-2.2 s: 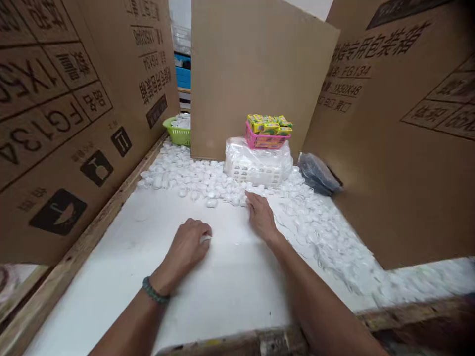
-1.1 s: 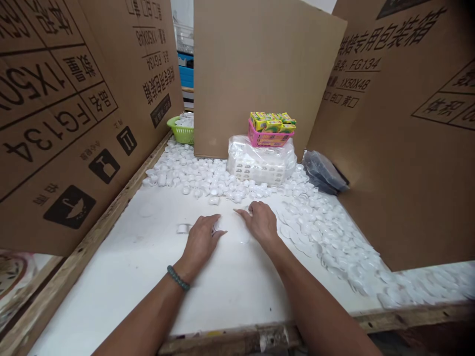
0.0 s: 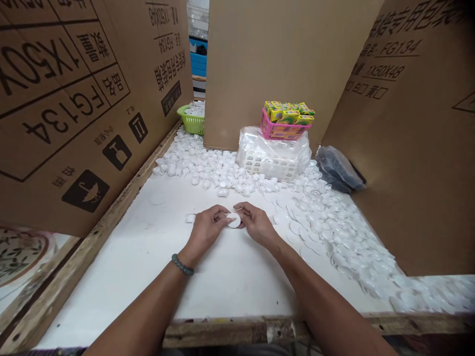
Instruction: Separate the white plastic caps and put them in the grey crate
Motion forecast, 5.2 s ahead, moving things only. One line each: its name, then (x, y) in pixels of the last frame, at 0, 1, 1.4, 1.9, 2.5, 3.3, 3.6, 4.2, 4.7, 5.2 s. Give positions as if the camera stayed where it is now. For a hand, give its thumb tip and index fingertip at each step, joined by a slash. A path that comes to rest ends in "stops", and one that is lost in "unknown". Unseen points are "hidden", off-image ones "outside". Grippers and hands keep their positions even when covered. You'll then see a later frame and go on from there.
white plastic cap: (234, 220) (231, 225) (230, 228) (215, 222) (200, 210) (186, 227) stops
round white plastic cap: hidden hidden hidden hidden hidden hidden (226, 220) (226, 220) (225, 223) (234, 227)
left hand: (234, 219)/(230, 215) (232, 216)/(222, 220) (232, 220)/(223, 221) (219, 220)/(219, 221) (197, 210)/(199, 211) (230, 225)/(231, 217) (230, 224)/(231, 215) (229, 226)/(226, 205) (225, 227)/(224, 204) (234, 223)/(227, 222)
right hand: (240, 213)/(232, 209) (229, 232)/(232, 222) (225, 236)/(231, 231) (252, 235)/(252, 227) (243, 226)/(238, 227) (234, 206)/(228, 195) (254, 207)/(245, 195) (239, 225)/(220, 202) (238, 229)/(219, 216) (236, 228)/(233, 217)

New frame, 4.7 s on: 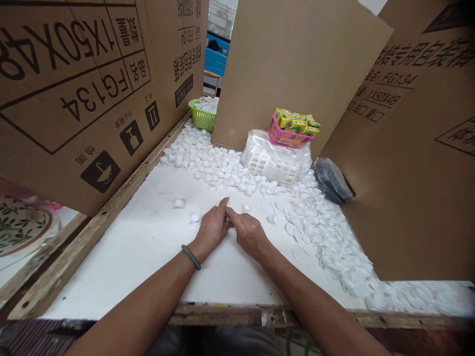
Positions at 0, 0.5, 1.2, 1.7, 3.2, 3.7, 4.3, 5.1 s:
round white plastic cap: (227, 218) (249, 222) (247, 219) (248, 220) (219, 208) stops
left hand: (228, 222)/(229, 200) (239, 218)/(231, 217) (239, 216)/(229, 217) (239, 219)/(228, 216) (240, 226)/(236, 212) (239, 225)/(237, 209) (234, 221)/(235, 206) (240, 216)/(231, 215)
right hand: (241, 225)/(224, 211) (240, 223)/(237, 213) (236, 225)/(234, 219) (234, 228)/(233, 218) (248, 223)/(243, 223) (249, 208)/(244, 208) (239, 218)/(238, 224) (238, 228)/(233, 218)

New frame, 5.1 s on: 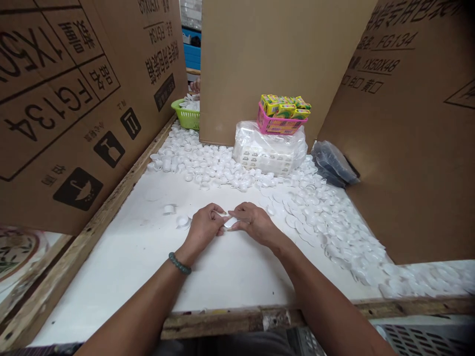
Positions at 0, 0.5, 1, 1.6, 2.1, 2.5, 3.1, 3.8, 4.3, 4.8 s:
round white plastic cap: (230, 222) (230, 221) (232, 223) (233, 222) (211, 222) (191, 221) stops
white plastic cap: hidden hidden hidden hidden (247, 213) (241, 215) (238, 215) (233, 214) (234, 209) (237, 209)
left hand: (232, 215)/(225, 215) (232, 213)/(222, 215) (235, 222)/(224, 216) (236, 225)/(237, 217) (228, 218)/(227, 211) (234, 220)/(233, 203) (248, 229)/(250, 214) (239, 219)/(240, 203) (233, 217)/(236, 201) (235, 217)/(238, 202)
right hand: (233, 227)/(227, 218) (228, 228)/(230, 215) (231, 230)/(227, 219) (259, 207)/(263, 206) (264, 203)/(260, 211) (245, 218)/(248, 214) (269, 236)/(273, 232) (259, 213)/(263, 220) (244, 208)/(241, 213) (244, 208)/(243, 213)

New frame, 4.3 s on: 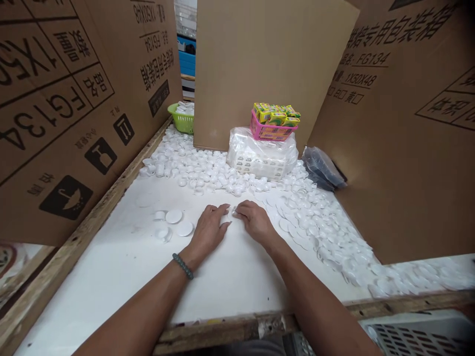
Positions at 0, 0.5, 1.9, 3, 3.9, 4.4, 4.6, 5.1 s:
white plastic cap: (229, 214) (232, 214) (231, 223) hidden (195, 220) (195, 220) (195, 220) hidden
white plastic cap: hidden hidden hidden hidden (244, 216) (225, 228) (223, 227) (229, 234)
left hand: (228, 222)/(231, 206) (230, 222)/(233, 207) (232, 218)/(223, 216) (208, 221)/(213, 219) (235, 241)/(231, 221) (226, 232)/(228, 214) (226, 233)/(228, 216) (231, 225)/(223, 222)
right hand: (239, 213)/(236, 218) (239, 213)/(237, 218) (226, 228)/(226, 223) (248, 215)/(251, 223) (249, 215)/(246, 218) (236, 230)/(232, 237) (236, 231)/(232, 239) (228, 242)/(224, 233)

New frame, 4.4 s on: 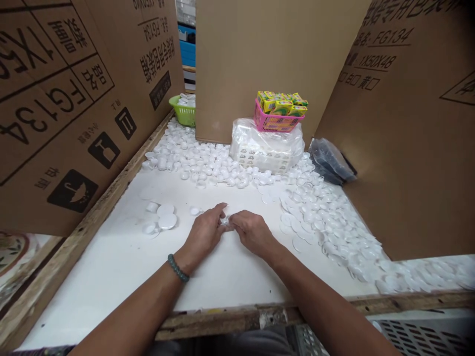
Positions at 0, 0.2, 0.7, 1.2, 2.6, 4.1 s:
left hand: (226, 225)/(229, 207) (227, 226)/(229, 208) (232, 217)/(224, 214) (231, 216)/(223, 217) (198, 218)/(203, 210) (229, 218)/(230, 199)
right hand: (237, 222)/(232, 230) (237, 223)/(232, 231) (228, 234)/(224, 225) (224, 233)/(229, 224) (244, 207)/(236, 202) (243, 214)/(240, 222)

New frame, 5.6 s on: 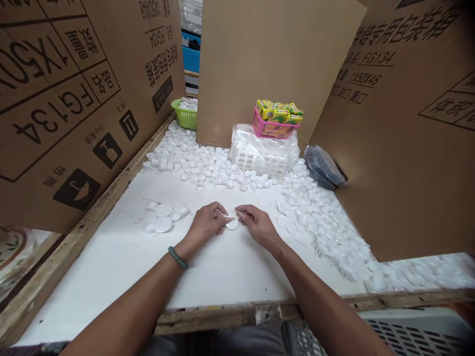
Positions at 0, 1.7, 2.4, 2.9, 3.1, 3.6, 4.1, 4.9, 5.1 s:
white plastic cap: hidden hidden hidden (239, 197) (233, 200) (228, 202) (226, 204) (229, 210) (228, 211)
left hand: (234, 217)/(227, 215) (246, 240)/(245, 226) (217, 204)/(217, 193) (235, 208)/(233, 195) (234, 206)/(234, 193) (230, 208)/(229, 191) (228, 211)/(230, 194) (232, 207)/(224, 206) (231, 207)/(221, 203)
right hand: (241, 214)/(235, 212) (273, 250)/(277, 228) (251, 197)/(246, 201) (242, 196)/(242, 201) (242, 203)/(238, 209) (239, 207)/(230, 212) (236, 210)/(226, 212) (231, 212)/(227, 204) (228, 214)/(226, 209)

